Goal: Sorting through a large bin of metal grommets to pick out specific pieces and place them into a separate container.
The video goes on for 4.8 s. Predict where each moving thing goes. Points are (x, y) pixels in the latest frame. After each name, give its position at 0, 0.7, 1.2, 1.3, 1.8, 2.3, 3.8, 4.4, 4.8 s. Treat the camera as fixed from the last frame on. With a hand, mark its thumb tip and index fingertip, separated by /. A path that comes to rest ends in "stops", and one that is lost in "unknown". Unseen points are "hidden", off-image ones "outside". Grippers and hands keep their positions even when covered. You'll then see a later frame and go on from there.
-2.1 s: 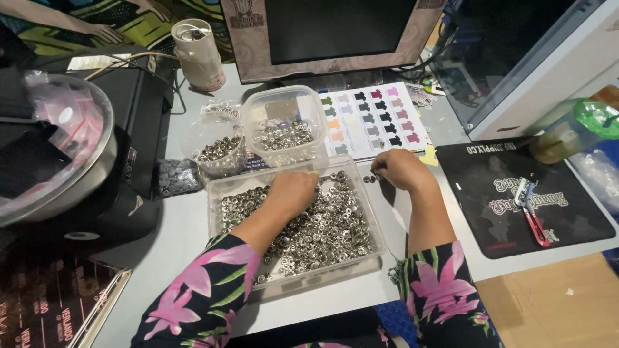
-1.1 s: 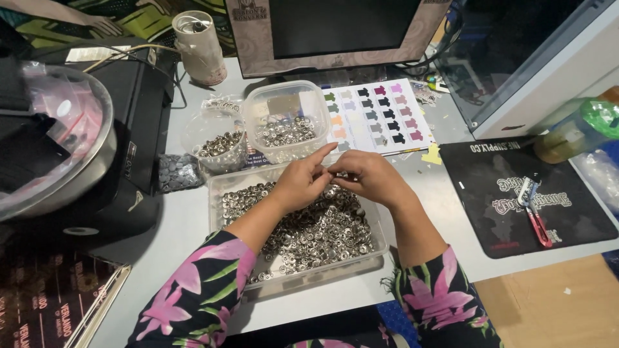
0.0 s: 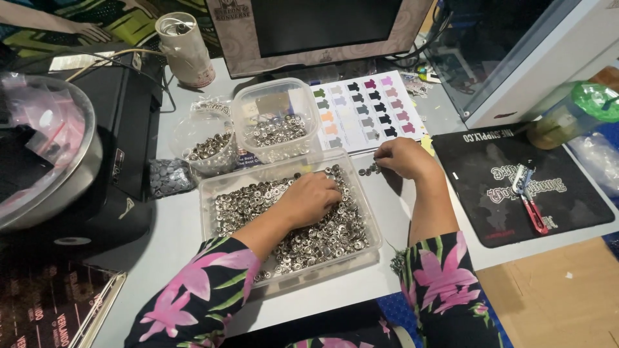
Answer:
small metal grommet: hidden (334, 181) (323, 168) (329, 165) (379, 153) (377, 160) hidden hidden hidden
small metal grommet: hidden hidden hidden hidden hidden hidden (323, 169) (325, 168) (380, 162)
left hand: (332, 200)/(334, 203) (330, 188)/(336, 183) (321, 176)/(327, 143) (323, 176)/(329, 142) (323, 188)/(332, 190) (316, 194)/(325, 190) (319, 173)/(326, 157) (323, 170)/(319, 143) (343, 203)/(350, 198)
right hand: (380, 163)/(375, 156) (381, 155)/(375, 147) (328, 175)/(323, 169) (333, 168)/(328, 164) (384, 156)/(380, 147) (388, 162)/(378, 159) (328, 176)/(325, 170) (327, 170)/(323, 168) (381, 158)/(381, 158)

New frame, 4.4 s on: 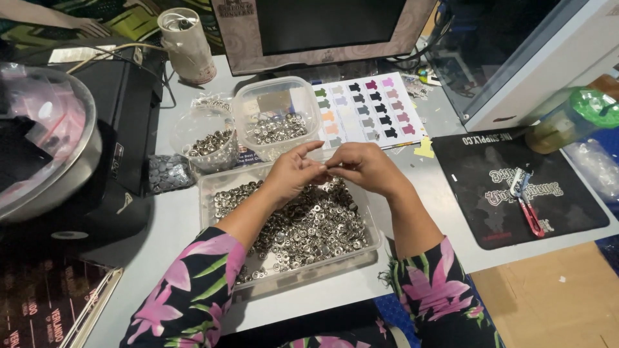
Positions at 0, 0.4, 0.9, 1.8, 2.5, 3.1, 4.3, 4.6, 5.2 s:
small metal grommet: (326, 167) (380, 163) hidden hidden hidden hidden hidden hidden hidden
small metal grommet: hidden hidden hidden (334, 162) (332, 168) (333, 163) (379, 157) (378, 158) hidden
left hand: (324, 170)/(321, 143) (343, 203)/(350, 198) (344, 191)/(351, 193) (334, 164)/(336, 159) (328, 169)/(335, 162) (324, 169)/(334, 164) (337, 200)/(346, 199) (341, 208)/(343, 202) (333, 164)/(337, 163)
right hand: (328, 170)/(324, 168) (381, 159)/(382, 159) (379, 164)/(380, 163) (334, 165)/(328, 156) (328, 172)/(334, 167) (340, 164)/(331, 161) (390, 160)/(380, 153) (389, 159)/(378, 153) (333, 168)/(331, 157)

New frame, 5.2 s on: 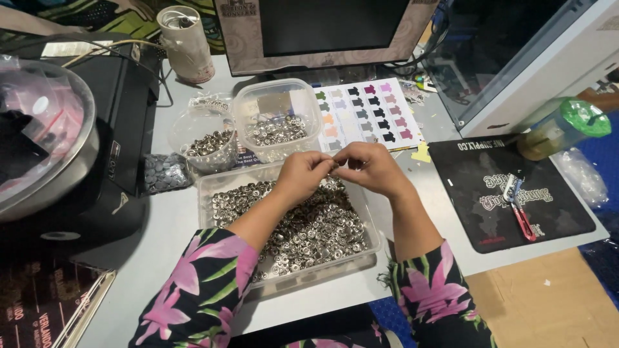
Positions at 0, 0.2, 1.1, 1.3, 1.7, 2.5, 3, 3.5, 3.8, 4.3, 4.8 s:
small metal grommet: (334, 166) (333, 160) (372, 155) (372, 156) (374, 161) hidden hidden hidden hidden hidden hidden
small metal grommet: hidden hidden hidden hidden hidden (332, 167) (331, 162) (363, 145) (368, 151) (373, 162) hidden
left hand: (333, 167)/(337, 166) (330, 161)/(336, 160) (313, 182)/(321, 184) (321, 185)/(326, 186) (318, 182)/(318, 188) (330, 166)/(336, 163) (329, 163)/(337, 158) (326, 187)/(338, 176) (322, 186)/(334, 179) (317, 194)/(317, 190) (328, 183)/(334, 174)
right hand: (333, 171)/(331, 160) (335, 162)/(330, 156) (379, 159)/(372, 152) (379, 160)/(372, 154) (381, 162)/(375, 157) (329, 174)/(328, 161) (330, 164)/(327, 157) (368, 149)/(359, 139) (375, 155)/(366, 146) (379, 168)/(371, 161) (382, 160)/(371, 152)

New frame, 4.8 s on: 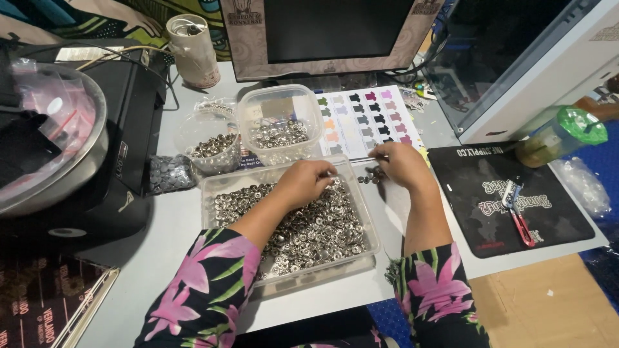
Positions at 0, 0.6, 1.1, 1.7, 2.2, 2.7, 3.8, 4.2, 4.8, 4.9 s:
small metal grommet: hidden hidden hidden (333, 180) (334, 175) (374, 169) hidden hidden hidden hidden
small metal grommet: hidden hidden hidden hidden hidden hidden hidden (344, 181) (378, 168) (377, 170)
left hand: (330, 186)/(336, 178) (329, 191)/(335, 182) (318, 206)/(321, 202) (329, 188)/(337, 180) (333, 180)/(336, 147) (326, 204)/(329, 203) (346, 231)/(346, 229) (341, 185)/(341, 184) (349, 206)/(355, 204) (348, 210)/(355, 209)
right hand: (384, 165)/(373, 156) (352, 163)/(344, 156) (379, 170)/(369, 164) (385, 170)/(373, 166) (337, 179)/(330, 172) (380, 172)/(372, 168) (378, 172)/(370, 168) (343, 184)/(339, 174) (385, 170)/(378, 167) (384, 172)/(377, 169)

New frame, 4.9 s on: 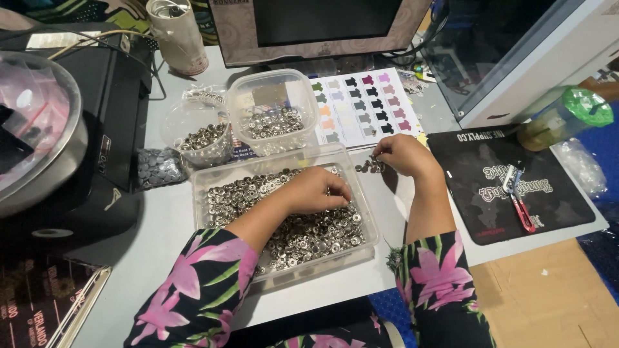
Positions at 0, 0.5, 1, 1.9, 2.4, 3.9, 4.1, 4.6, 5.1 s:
small metal grommet: hidden hidden hidden (338, 159) (366, 147) hidden hidden hidden hidden
small metal grommet: hidden hidden hidden hidden hidden (336, 169) (335, 163) (330, 158) (368, 156)
left hand: (346, 200)/(353, 198) (349, 230)/(353, 227) (347, 202)/(349, 204) (340, 163)/(342, 162) (347, 205)/(354, 203) (334, 173)/(337, 173) (331, 171)/(336, 171) (328, 162)/(331, 162) (310, 213)/(308, 207)
right hand: (382, 159)/(375, 155) (379, 165)/(372, 159) (378, 160)/(372, 155) (334, 164)/(332, 154) (374, 153)/(366, 146) (376, 158)/(373, 154) (373, 156)/(369, 152) (332, 161)/(325, 149) (374, 160)/(369, 156)

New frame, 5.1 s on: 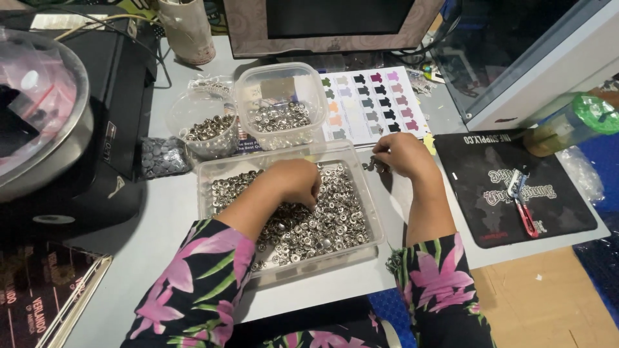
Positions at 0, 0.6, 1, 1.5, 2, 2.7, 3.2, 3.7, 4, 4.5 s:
small metal grommet: hidden hidden hidden hidden hidden hidden (339, 157) (375, 143) (380, 161) hidden
left hand: (314, 210)/(312, 204) (335, 219)/(335, 214) (331, 192)/(331, 193) (330, 216)/(333, 211) (327, 181)/(327, 183) (321, 189)/(322, 189) (334, 158)/(338, 159) (320, 185)/(325, 179) (322, 182)/(325, 179) (329, 170)/(338, 149)
right hand: (381, 159)/(375, 155) (379, 164)/(372, 157) (362, 155)/(355, 149) (362, 157)/(356, 151) (364, 156)/(358, 149) (365, 155)/(357, 148) (342, 161)/(337, 153) (381, 145)/(376, 141) (383, 165)/(382, 164) (364, 158)/(354, 150)

